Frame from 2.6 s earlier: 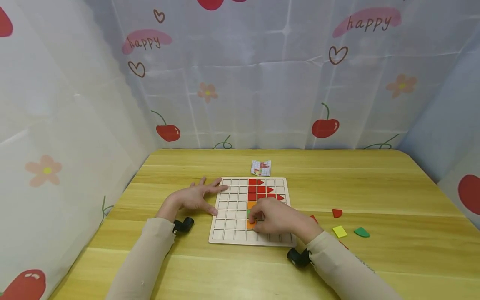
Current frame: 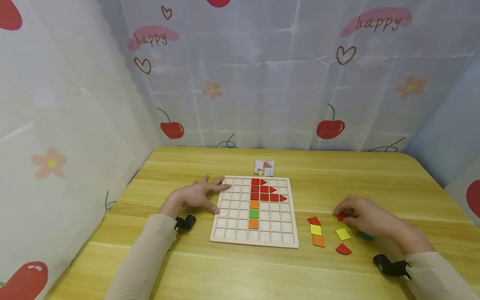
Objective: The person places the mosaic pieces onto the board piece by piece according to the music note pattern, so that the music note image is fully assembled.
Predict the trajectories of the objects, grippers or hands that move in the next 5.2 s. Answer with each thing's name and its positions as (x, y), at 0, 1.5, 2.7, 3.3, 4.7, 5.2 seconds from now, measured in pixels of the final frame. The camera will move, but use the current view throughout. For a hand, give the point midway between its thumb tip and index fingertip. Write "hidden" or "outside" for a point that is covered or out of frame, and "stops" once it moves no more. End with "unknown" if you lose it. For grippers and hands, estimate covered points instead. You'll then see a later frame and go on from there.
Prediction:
red quarter-circle tile: (342, 217) (284, 212) (253, 234) stops
right hand: (340, 219) (283, 215) (253, 238) (253, 237) (305, 225) (330, 231)

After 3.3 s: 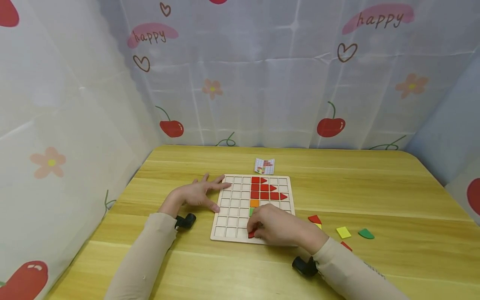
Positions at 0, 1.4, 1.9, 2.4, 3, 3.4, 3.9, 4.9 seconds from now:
yellow square tile: (343, 232) (343, 232) (343, 232) (343, 233) (324, 219) (298, 215) (271, 214) (243, 229)
right hand: (253, 236) (305, 223) (330, 229) (340, 235) (322, 221) (298, 216) (272, 215) (242, 230)

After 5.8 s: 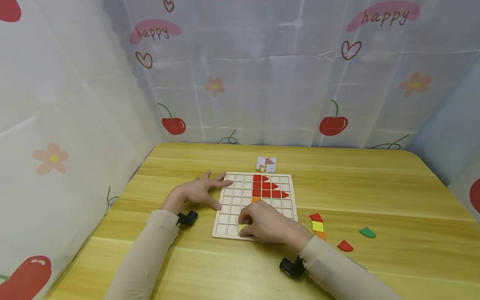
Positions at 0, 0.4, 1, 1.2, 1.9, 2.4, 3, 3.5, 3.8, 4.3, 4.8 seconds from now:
yellow square tile: (317, 226) (317, 226) (317, 226) (317, 226) (317, 226) (317, 226) (318, 227) (320, 228) (321, 227) (308, 224) (283, 218)
right hand: (242, 231) (242, 231) (247, 228) (254, 226) (296, 221) (316, 224) (317, 227) (318, 229) (319, 229) (308, 225) (284, 220)

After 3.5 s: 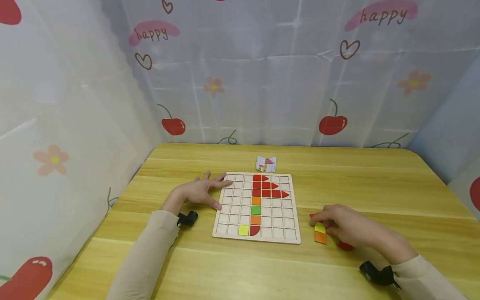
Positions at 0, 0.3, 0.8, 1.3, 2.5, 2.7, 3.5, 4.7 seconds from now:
yellow square tile: (320, 227) (321, 227) (308, 223) (282, 218) (245, 219) stops
right hand: (317, 229) (319, 228) (308, 224) (284, 219) (245, 218) (246, 217) (250, 217) (310, 233)

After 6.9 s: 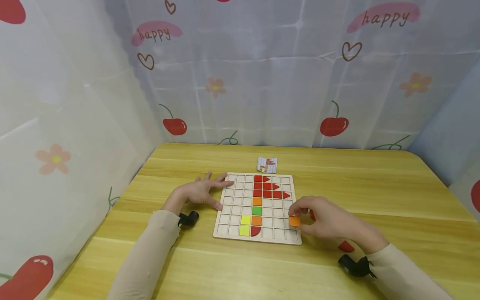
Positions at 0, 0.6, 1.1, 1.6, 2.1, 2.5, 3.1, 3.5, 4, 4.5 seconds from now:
orange square tile: (295, 222) (266, 213) (244, 216) (235, 219) stops
right hand: (296, 223) (268, 215) (246, 217) (238, 221) (241, 220) (255, 221) (286, 217) (310, 223) (339, 225) (358, 229)

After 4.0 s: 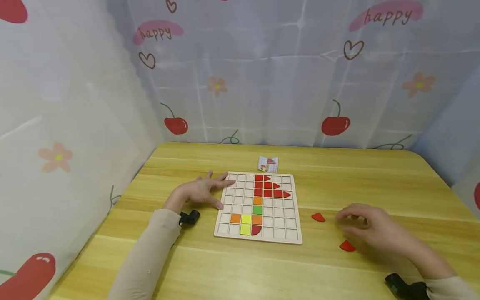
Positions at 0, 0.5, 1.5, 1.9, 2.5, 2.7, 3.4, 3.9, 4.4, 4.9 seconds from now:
green quarter-circle tile: (370, 232) (370, 232) (368, 231) (367, 231) (353, 224) (340, 219) (294, 214) (257, 219) (235, 226) (234, 228)
right hand: (340, 225) (359, 229) (372, 232) (371, 233) (355, 225) (343, 221) (298, 216) (262, 220) (240, 227) (239, 230)

